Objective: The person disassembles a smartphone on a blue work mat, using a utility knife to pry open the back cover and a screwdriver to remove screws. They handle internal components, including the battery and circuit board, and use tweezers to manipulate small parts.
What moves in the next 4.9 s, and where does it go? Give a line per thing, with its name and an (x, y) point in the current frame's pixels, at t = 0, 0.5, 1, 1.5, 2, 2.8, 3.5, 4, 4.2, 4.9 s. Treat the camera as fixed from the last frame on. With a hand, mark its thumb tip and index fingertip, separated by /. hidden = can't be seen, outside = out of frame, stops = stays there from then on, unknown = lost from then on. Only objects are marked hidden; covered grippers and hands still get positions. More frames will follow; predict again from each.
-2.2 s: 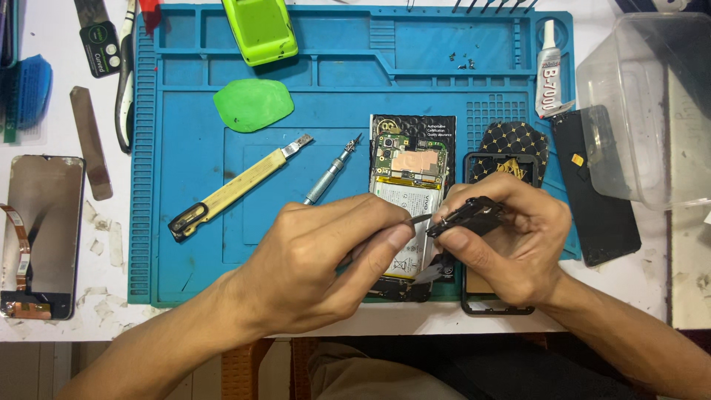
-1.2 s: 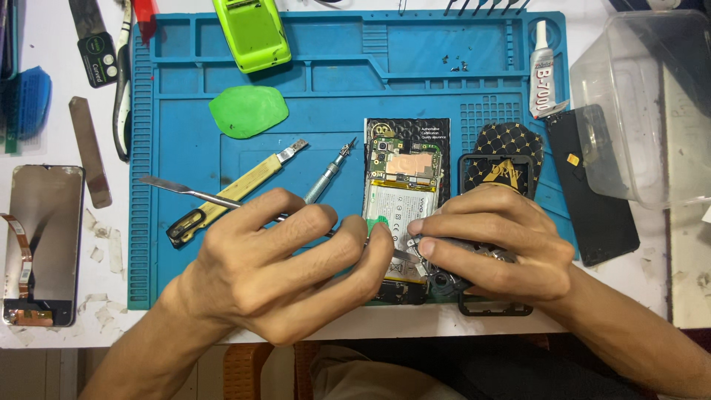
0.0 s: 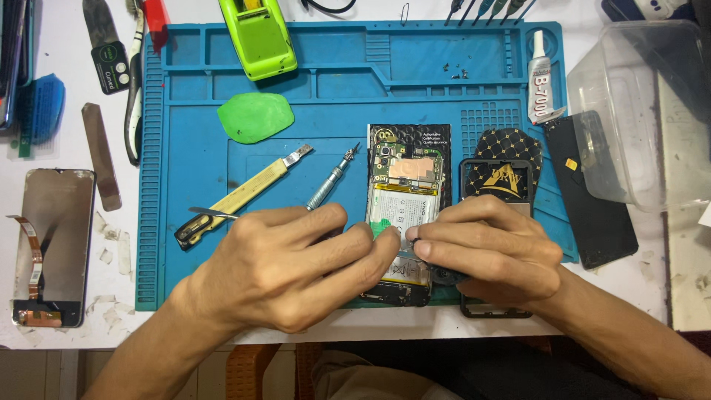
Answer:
metal pry spudger: (302, 232) (310, 243) (305, 247) (294, 203) (310, 228) (311, 222) (319, 245) (345, 227) (355, 224) (362, 263)
black motherboard cover with camera cutouts: (450, 258) (453, 255) (453, 249) (454, 256) (451, 251) (448, 256) (447, 255) (451, 206) (456, 213) (479, 295)
left hand: (377, 247)/(390, 235) (385, 252)/(400, 225) (383, 249)/(398, 214) (357, 185)/(364, 164) (395, 246)/(388, 238) (396, 236)/(382, 239) (396, 247)/(410, 234) (390, 203)/(410, 184) (393, 211)/(414, 188) (409, 274)/(414, 280)
right hand: (459, 279)/(424, 242) (443, 256)/(440, 242) (471, 224)/(439, 230) (451, 273)/(440, 248) (457, 278)/(436, 241) (450, 267)/(423, 239) (462, 241)/(432, 243) (430, 217)/(436, 210) (438, 221)/(430, 218) (445, 309)/(454, 270)

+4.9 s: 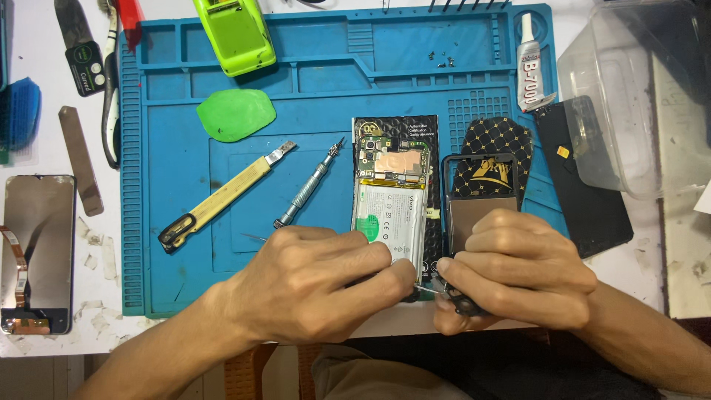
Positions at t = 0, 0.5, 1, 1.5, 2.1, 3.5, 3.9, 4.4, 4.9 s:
metal pry spudger: (342, 263) (324, 248) (309, 247) (307, 243) (307, 243) (301, 220) (333, 209) (336, 215) (334, 215)
black motherboard cover with camera cutouts: (464, 291) (456, 273) (437, 244) (431, 219) (432, 223) (448, 242) (440, 197) (437, 202) (435, 211)
black phone frame with brown panel: (482, 234) (482, 234) (482, 234) (482, 234) (482, 234) (486, 254) (484, 259) stops
left hand: (390, 273)/(397, 278) (392, 254)/(392, 251) (395, 235)/(395, 207) (375, 218)/(386, 194) (366, 215)/(384, 194) (360, 207)/(368, 211) (379, 196)/(385, 186) (393, 216)/(397, 202) (392, 216)/(395, 206)
right hand: (430, 307)/(439, 267) (427, 266)/(432, 247) (408, 242)/(425, 213) (408, 225)/(412, 192) (427, 229)/(412, 211) (413, 243)/(426, 225) (422, 201)/(423, 191) (419, 215)/(418, 197) (415, 219)/(412, 202)

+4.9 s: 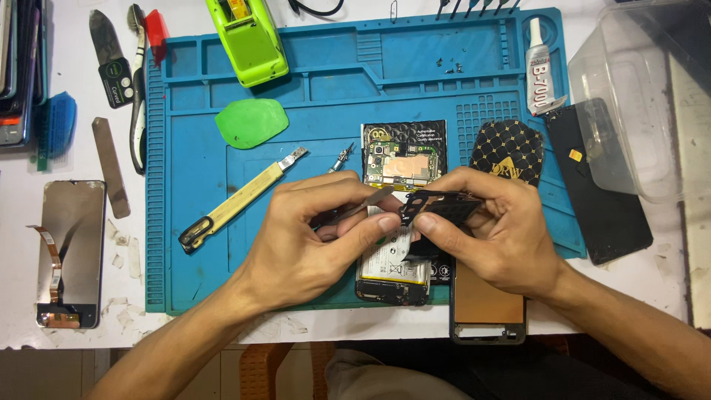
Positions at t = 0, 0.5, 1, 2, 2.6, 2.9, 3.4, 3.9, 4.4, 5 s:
metal pry spudger: (339, 217) (338, 234) (338, 239) (344, 249) (356, 256) (361, 268) (357, 260) (315, 265) (301, 262) (298, 250)
black motherboard cover with camera cutouts: (439, 213) (436, 219) (442, 223) (465, 249) (467, 254) (465, 262) (464, 257) (465, 231) (444, 219) (423, 233)
left hand: (395, 218)/(398, 208) (386, 219)/(399, 210) (396, 233)/(396, 219) (375, 245)/(393, 234) (396, 257)/(399, 240) (390, 268)/(404, 266) (402, 251)/(401, 260) (382, 251)/(390, 245) (362, 237)/(374, 232) (354, 212)/(359, 207)
right hand: (419, 221)/(417, 205) (409, 219)/(413, 210) (416, 221)/(419, 213) (443, 245)/(459, 240) (470, 263)/(483, 253) (462, 271)/(474, 270) (455, 266)/(467, 265) (426, 266)/(436, 249) (427, 235)/(421, 228) (432, 281)/(414, 254)

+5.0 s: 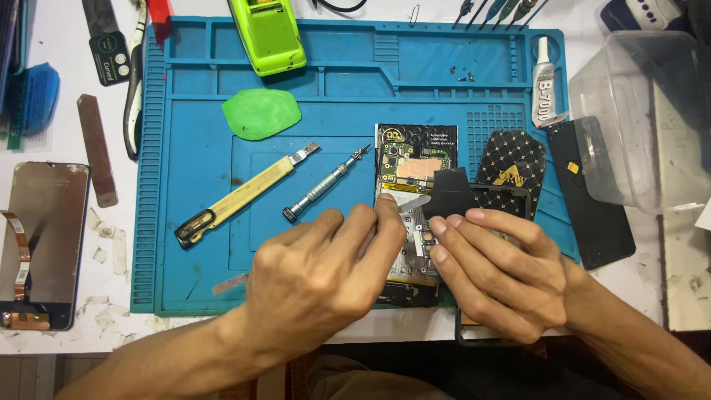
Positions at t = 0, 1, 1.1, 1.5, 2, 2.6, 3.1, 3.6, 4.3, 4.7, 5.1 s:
metal pry spudger: (322, 244) (326, 260) (325, 260) (323, 255) (316, 245) (302, 221) (304, 225) (296, 215) (292, 223) (291, 223) (290, 231)
black motherboard cover with camera cutouts: (450, 231) (455, 226) (454, 226) (441, 220) (438, 201) (433, 200) (432, 201) (429, 207) stops
left hand: (384, 206)/(386, 202) (381, 232)/(387, 241) (375, 229)/(387, 232) (381, 239)/(369, 243) (366, 235)/(360, 228) (360, 219)/(347, 222) (360, 221)/(350, 221) (352, 211)/(356, 210) (333, 221)/(340, 220) (331, 216)/(340, 221) (331, 232)/(337, 229)
right hand: (461, 278)/(438, 252) (446, 249)/(439, 242) (451, 257)/(435, 240) (436, 239)/(423, 223) (427, 225)/(419, 207) (416, 227)/(412, 204) (413, 230)/(414, 206) (408, 235)/(410, 215) stops

